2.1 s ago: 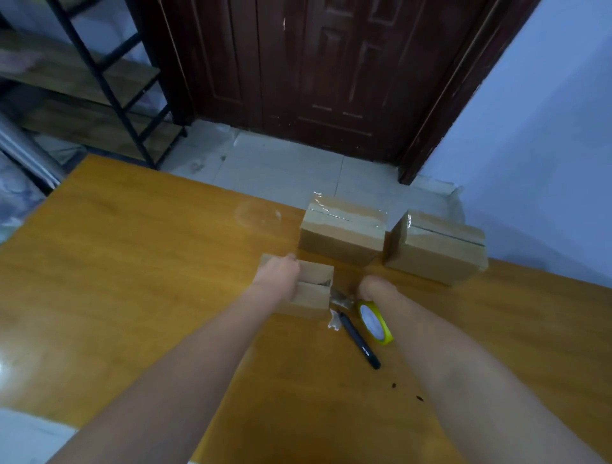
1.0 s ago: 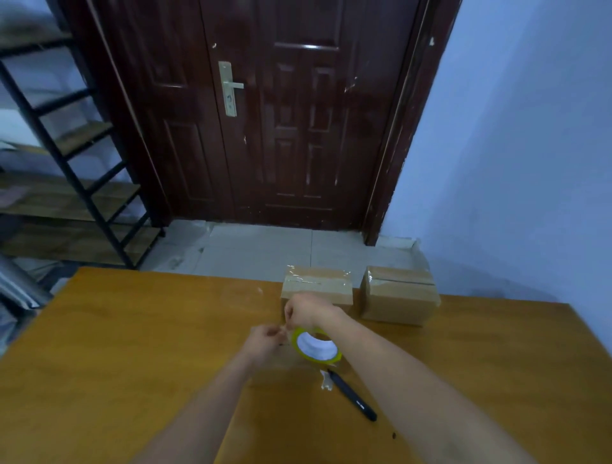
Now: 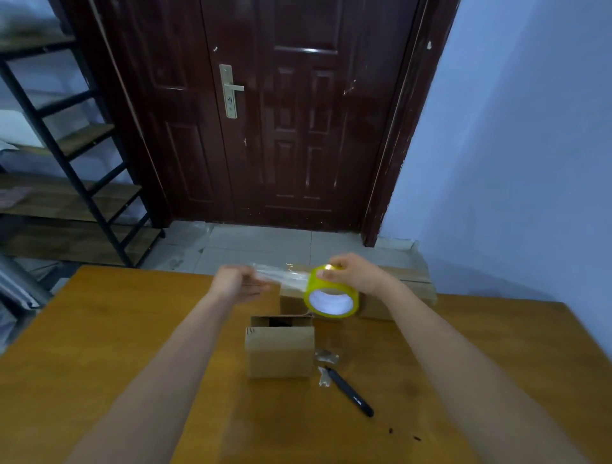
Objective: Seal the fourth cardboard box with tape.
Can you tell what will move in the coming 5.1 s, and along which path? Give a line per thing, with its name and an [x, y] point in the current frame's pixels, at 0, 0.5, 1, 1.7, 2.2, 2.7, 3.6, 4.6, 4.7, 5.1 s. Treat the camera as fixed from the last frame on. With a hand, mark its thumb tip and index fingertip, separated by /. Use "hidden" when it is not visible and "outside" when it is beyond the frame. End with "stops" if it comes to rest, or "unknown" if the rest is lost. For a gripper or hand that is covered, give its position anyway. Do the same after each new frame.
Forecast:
yellow tape roll: [331, 293] [355, 322] [358, 337] [341, 339] [336, 327] [336, 337] [333, 345] stops
left hand: [256, 274]/[262, 277] [257, 304]/[259, 310] [262, 326]/[270, 331] [245, 332]/[247, 332] [244, 334]/[243, 336] [245, 335]/[251, 334] [242, 330]/[242, 346] [245, 336]/[254, 342] [245, 339]/[255, 347] [239, 331]/[232, 333]
right hand: [314, 272]/[331, 279] [328, 296]/[357, 302] [333, 312]/[358, 317] [326, 320]/[345, 326] [315, 319]/[334, 317] [315, 329]/[336, 325] [312, 335]/[330, 338] [312, 335]/[327, 340] stops

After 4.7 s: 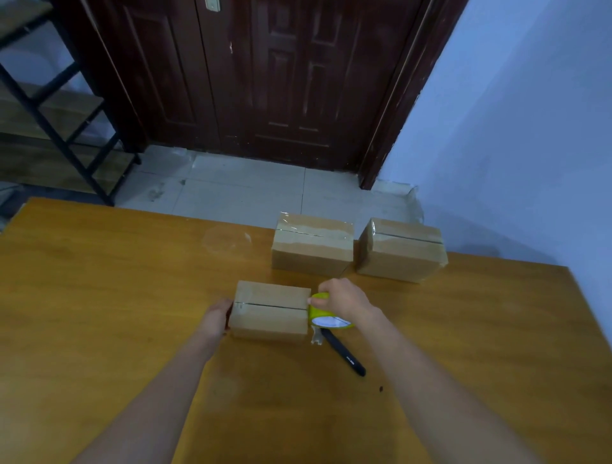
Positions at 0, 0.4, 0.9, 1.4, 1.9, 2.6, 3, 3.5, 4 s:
black utility knife: [343, 352] [343, 352] [343, 352] [343, 352] [343, 352] [346, 354] [373, 337] [351, 320] [368, 307]
left hand: [231, 298]/[244, 308] [225, 289]/[217, 290] [296, 303]/[269, 274] [298, 302]/[269, 273] [297, 302]/[271, 278] [296, 304]/[278, 281] [297, 302]/[323, 283] [293, 305]/[316, 290] [298, 301]/[329, 298]
right hand: [308, 297]/[326, 304] [308, 297]/[323, 303] [310, 297]/[320, 298] [309, 296]/[319, 297] [329, 293]/[335, 286] [354, 361]/[359, 358] [368, 348]/[374, 350] [341, 336]/[344, 332] [359, 312]/[368, 323]

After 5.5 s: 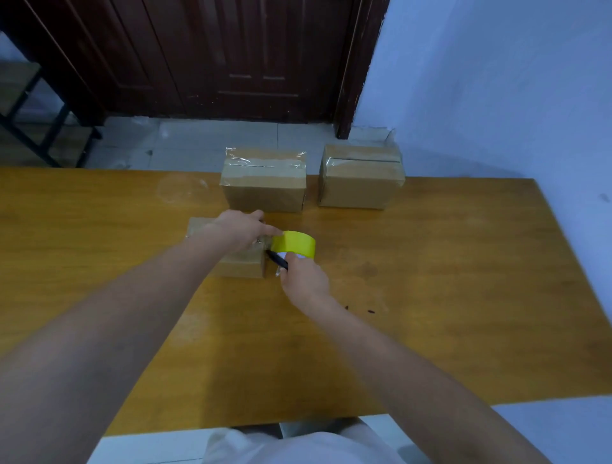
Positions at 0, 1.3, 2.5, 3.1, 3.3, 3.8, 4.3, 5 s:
yellow tape roll: [294, 247] [288, 254] [293, 255] [302, 238] [296, 216] [268, 134] outside outside
small cardboard box: [227, 248] [223, 246] [221, 244] [216, 251] [208, 248] stops
black utility knife: [281, 262] [300, 288] stops
left hand: [254, 231]/[284, 226] [248, 234]/[257, 215] [254, 248]/[268, 240] [255, 273]/[270, 227] [254, 238]/[257, 191] [240, 100]/[231, 111] outside outside
right hand: [285, 265]/[290, 261] [273, 237]/[264, 226] [287, 233]/[280, 236] [295, 216]/[290, 216] [286, 193]/[282, 194] [244, 84]/[237, 84] outside unknown

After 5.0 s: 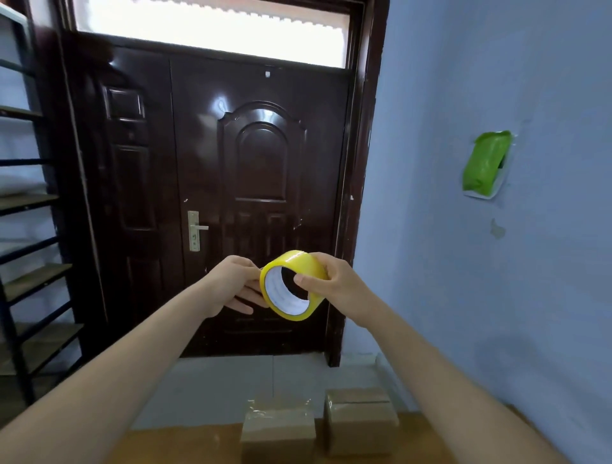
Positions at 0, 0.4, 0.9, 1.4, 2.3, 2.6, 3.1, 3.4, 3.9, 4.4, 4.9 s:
yellow tape roll: [293, 285] [312, 350] [310, 396] outside outside outside outside outside outside outside outside
left hand: [266, 273]/[268, 282] [259, 263]/[264, 267] [257, 330]/[260, 330] [246, 449]/[252, 453] outside outside outside outside outside outside outside
right hand: [294, 275]/[293, 263] [291, 330]/[311, 327] [300, 400]/[311, 363] outside outside outside outside outside outside outside outside

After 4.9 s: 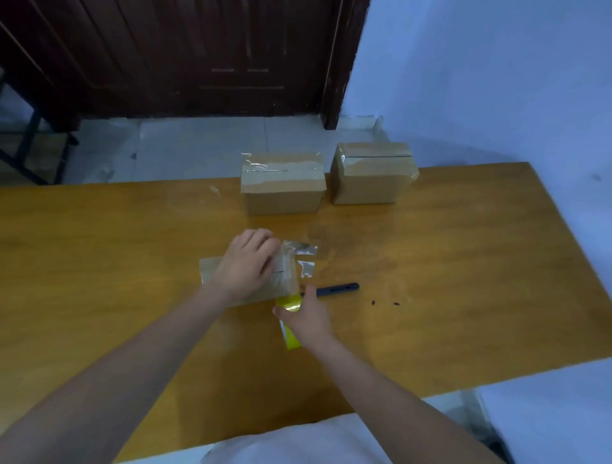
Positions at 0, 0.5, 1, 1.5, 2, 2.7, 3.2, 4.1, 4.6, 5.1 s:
small cardboard box: [245, 276] [244, 270] [242, 274] [240, 275] [241, 273] [244, 276] [251, 280] [255, 283] stops
black utility knife: [333, 289] [333, 289] [333, 289] [320, 295] [311, 323] [313, 327] [312, 321] [310, 303] [308, 296] [340, 292]
left hand: [273, 252]/[274, 243] [281, 273]/[270, 252] [280, 293]/[269, 251] [285, 290]/[273, 246] [280, 299]/[267, 257] [284, 291]/[272, 247] [294, 312]/[273, 249] [298, 320]/[274, 249] stops
right hand: [272, 305]/[298, 285] [274, 301]/[299, 280] [279, 298]/[291, 295] [330, 296]/[324, 281] [290, 314]/[300, 319] [278, 318]/[294, 328] [284, 312]/[294, 321] [310, 302]/[310, 292] [310, 295]/[306, 284] [346, 294]/[341, 284]

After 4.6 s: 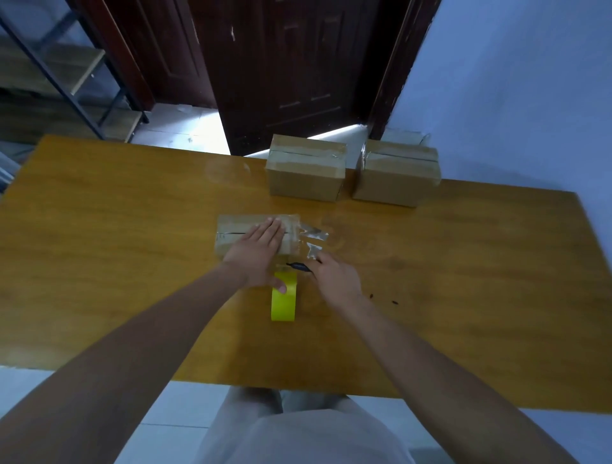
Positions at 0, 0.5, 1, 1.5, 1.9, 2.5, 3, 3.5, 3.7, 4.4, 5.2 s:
yellow tape roll: [284, 296] [285, 295] [284, 298] [287, 302] [293, 310] [333, 276] [365, 264] [363, 253] [364, 251] [360, 246] [359, 243]
black utility knife: [305, 268] [340, 278] [348, 285] stops
left hand: [291, 287]/[282, 220] [291, 286]/[282, 218] [292, 286]/[283, 219] [289, 253]/[283, 218] [286, 253]/[282, 219] [284, 228]/[279, 223] [283, 224]/[276, 227] stops
right hand: [307, 268]/[307, 259] [345, 280]/[343, 271] [279, 274]/[281, 272] [281, 276]/[286, 278] [291, 284]/[292, 287] [340, 246]/[336, 250] [351, 243]/[351, 242] [346, 223]/[348, 226] [343, 228]/[348, 226] [342, 223]/[355, 216] [345, 228]/[355, 218]

